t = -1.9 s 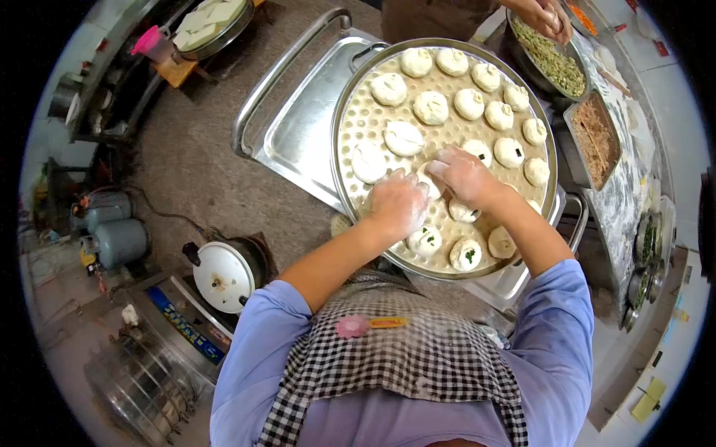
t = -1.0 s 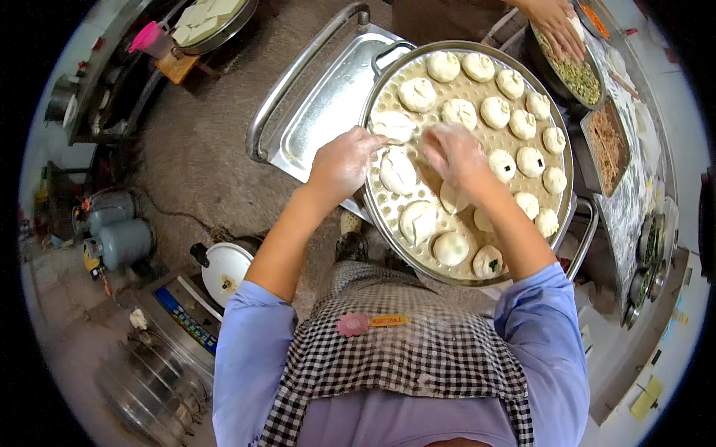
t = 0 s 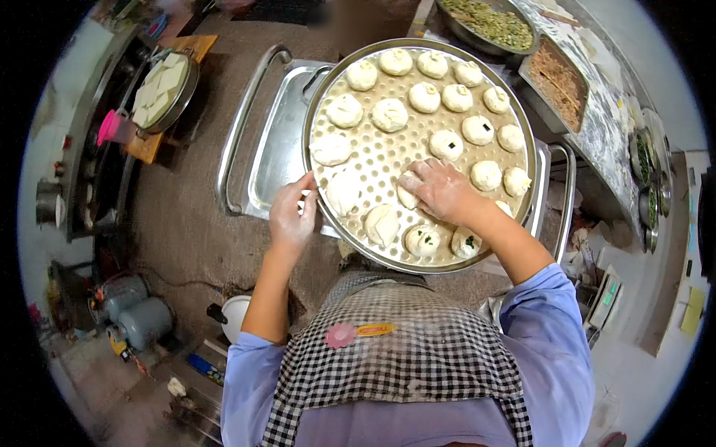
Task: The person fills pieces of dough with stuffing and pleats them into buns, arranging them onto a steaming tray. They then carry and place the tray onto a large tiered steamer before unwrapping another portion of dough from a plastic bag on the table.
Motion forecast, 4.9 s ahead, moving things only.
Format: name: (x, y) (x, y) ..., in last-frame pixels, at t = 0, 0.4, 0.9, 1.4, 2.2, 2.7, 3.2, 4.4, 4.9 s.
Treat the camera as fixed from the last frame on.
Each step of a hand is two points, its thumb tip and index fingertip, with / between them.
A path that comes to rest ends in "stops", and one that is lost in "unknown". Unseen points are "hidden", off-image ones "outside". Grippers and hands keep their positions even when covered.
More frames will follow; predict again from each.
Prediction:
round perforated steamer tray: (420, 154) (420, 154) (409, 148) (405, 145) (408, 149) (408, 151) (410, 161) (412, 162) (372, 223)
oval pleated bun: (409, 193) (435, 200) stops
left hand: (312, 192)/(310, 173) (274, 178)/(281, 178) (286, 268)/(279, 271) (307, 284)/(299, 291) (312, 303)/(308, 303) (288, 259)/(282, 256) (259, 168)/(280, 167) (220, 284)/(241, 283) (233, 391)/(264, 384)
right hand: (425, 200)/(406, 177) (538, 202)/(551, 186) (519, 214)/(522, 209) (518, 212)/(525, 208) (520, 210)/(522, 205) (522, 193)/(521, 196) (525, 159)/(525, 157) (571, 127)/(555, 121) (517, 115)/(515, 116)

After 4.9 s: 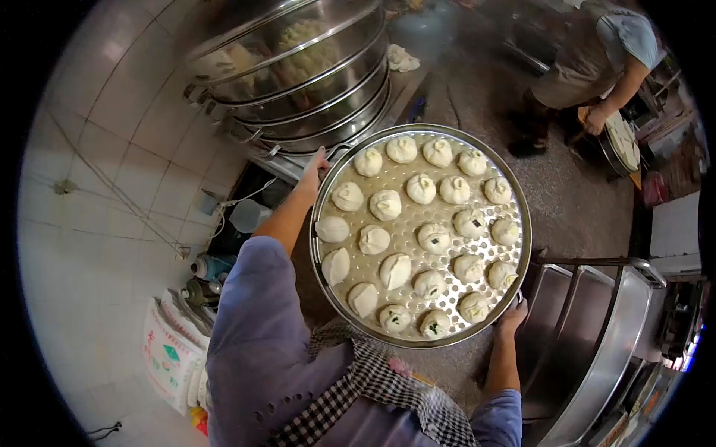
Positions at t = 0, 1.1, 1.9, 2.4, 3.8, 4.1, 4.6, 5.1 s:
round perforated steamer tray: (420, 232) (421, 233) (427, 234) (430, 245) (437, 247) (435, 251) (439, 258) (440, 257)
yellow cloth: hidden hidden outside outside (238, 184) (251, 184) (256, 197) (242, 197)
stack of steel steamer tiers with lid: (293, 67) (293, 67) (293, 67) (293, 67) (293, 67) (293, 67) (250, 73) (233, 71)
left hand: (321, 148)/(329, 167) (231, 184)/(252, 177) (98, 132)/(105, 129) unknown
right hand: (515, 295)/(514, 298) (501, 296)/(499, 293) (505, 300)/(506, 297) (513, 317)/(520, 317) (519, 328)/(518, 327) (518, 333)/(517, 331) (521, 343)/(526, 343) (524, 342)/(528, 340)

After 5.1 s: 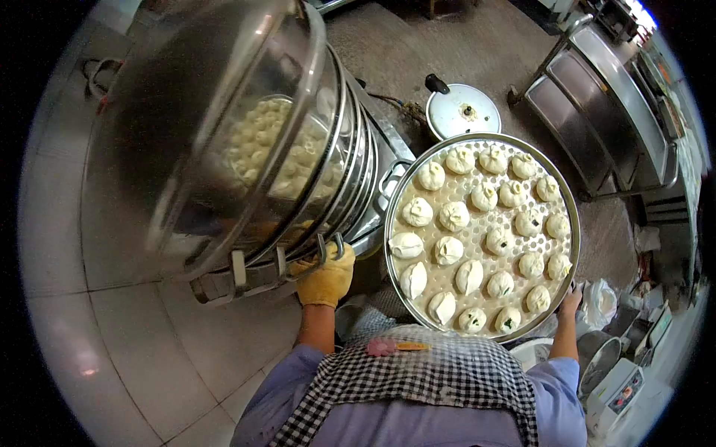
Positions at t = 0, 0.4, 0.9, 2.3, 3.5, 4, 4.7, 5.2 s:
round perforated steamer tray: (482, 238) (472, 231) (415, 213) (421, 227) hidden hidden hidden hidden
yellow cloth: (326, 274) (359, 335) (374, 339) (404, 332) (216, 388) hidden hidden hidden
stack of steel steamer tiers with lid: (235, 151) (213, 188) (234, 175) (267, 185) (227, 132) stops
left hand: (340, 257)/(338, 253) (371, 308)/(369, 294) (387, 311)/(386, 298) (398, 316)/(399, 304) (214, 358)/(208, 347) unknown
right hand: (567, 283)/(568, 280) (556, 280)/(556, 280) (430, 280)/(428, 278) (405, 276)/(402, 280) (439, 292)/(435, 294) (490, 354)/(486, 352) (585, 343)/(580, 343) (587, 365)/(584, 365)

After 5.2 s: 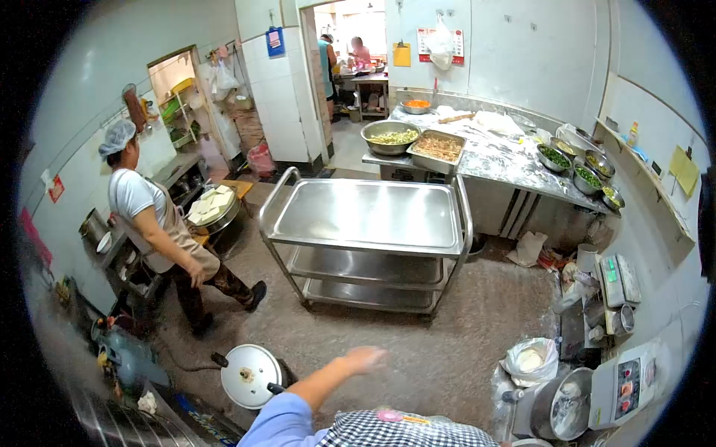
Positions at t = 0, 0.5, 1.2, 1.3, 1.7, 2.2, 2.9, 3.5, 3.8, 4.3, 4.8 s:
handful of dough scraps: hidden hidden hidden hidden hidden (505, 127) (480, 125) (503, 125) (481, 117) (461, 124) (514, 118)
left hand: (380, 368)/(383, 356) (475, 287)/(478, 275) (460, 226)/(461, 220) (458, 223)/(459, 218) (475, 201)/(473, 203) (513, 188)/(513, 184) (469, 141)/(463, 136) (497, 141)/(493, 140) (476, 135)/(468, 128) (447, 143)/(441, 138) (510, 138)/(508, 136)
right hand: (498, 431)/(492, 436) (539, 351)/(536, 354) (533, 317)/(531, 322) (530, 312)/(529, 317) (533, 300)/(533, 302) (560, 257)/(560, 259) (520, 171)/(519, 171) (529, 165)/(528, 164) (526, 149)/(522, 143) (533, 168)/(530, 163) (533, 167)/(530, 160)

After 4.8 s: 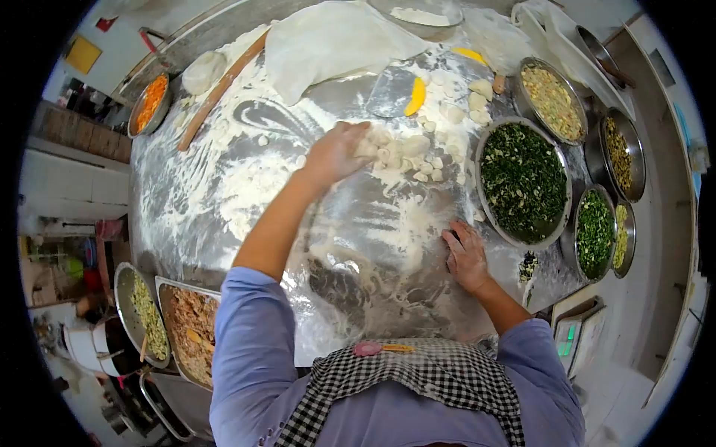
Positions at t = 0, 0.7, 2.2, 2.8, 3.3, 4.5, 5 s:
handful of dough scraps: (367, 145) (393, 116) hidden hidden hidden hidden hidden
white cover cloth: (336, 47) (336, 47) outside (393, 25) stops
wooden rolling pin: (222, 89) (222, 89) (222, 89) (220, 81) (229, 122) stops
left hand: (372, 158)/(366, 133) (394, 120)/(393, 107) (429, 6)/outside (222, 67)/(217, 68) (197, 76)/(200, 81) (227, 56)/(230, 56) (202, 53)/(202, 54)
right hand: (455, 252)/(447, 232) (456, 249)/(449, 232) (452, 245)/(445, 229) (458, 250)/(444, 229) (451, 245)/(449, 225) (446, 242)/(446, 222) (446, 240)/(443, 221)

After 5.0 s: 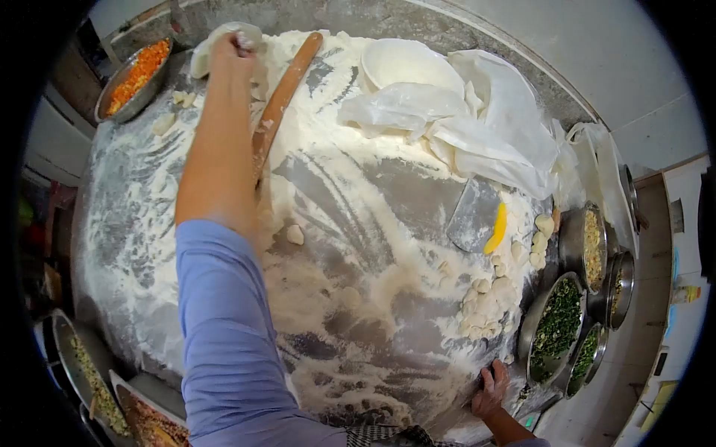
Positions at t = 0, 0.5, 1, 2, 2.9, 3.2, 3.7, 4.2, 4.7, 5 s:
plastic bag of dough: (227, 50) (135, 269) hidden outside outside (348, 444) outside outside outside (389, 444)
right hand: (483, 386)/(486, 370) (475, 400)/(479, 383) (387, 397)/(374, 374) outside/(338, 427) (382, 446)/(374, 427) outside/(357, 436) outside (430, 437)/(425, 429) (374, 439)/(372, 423) (392, 389)/(393, 377)

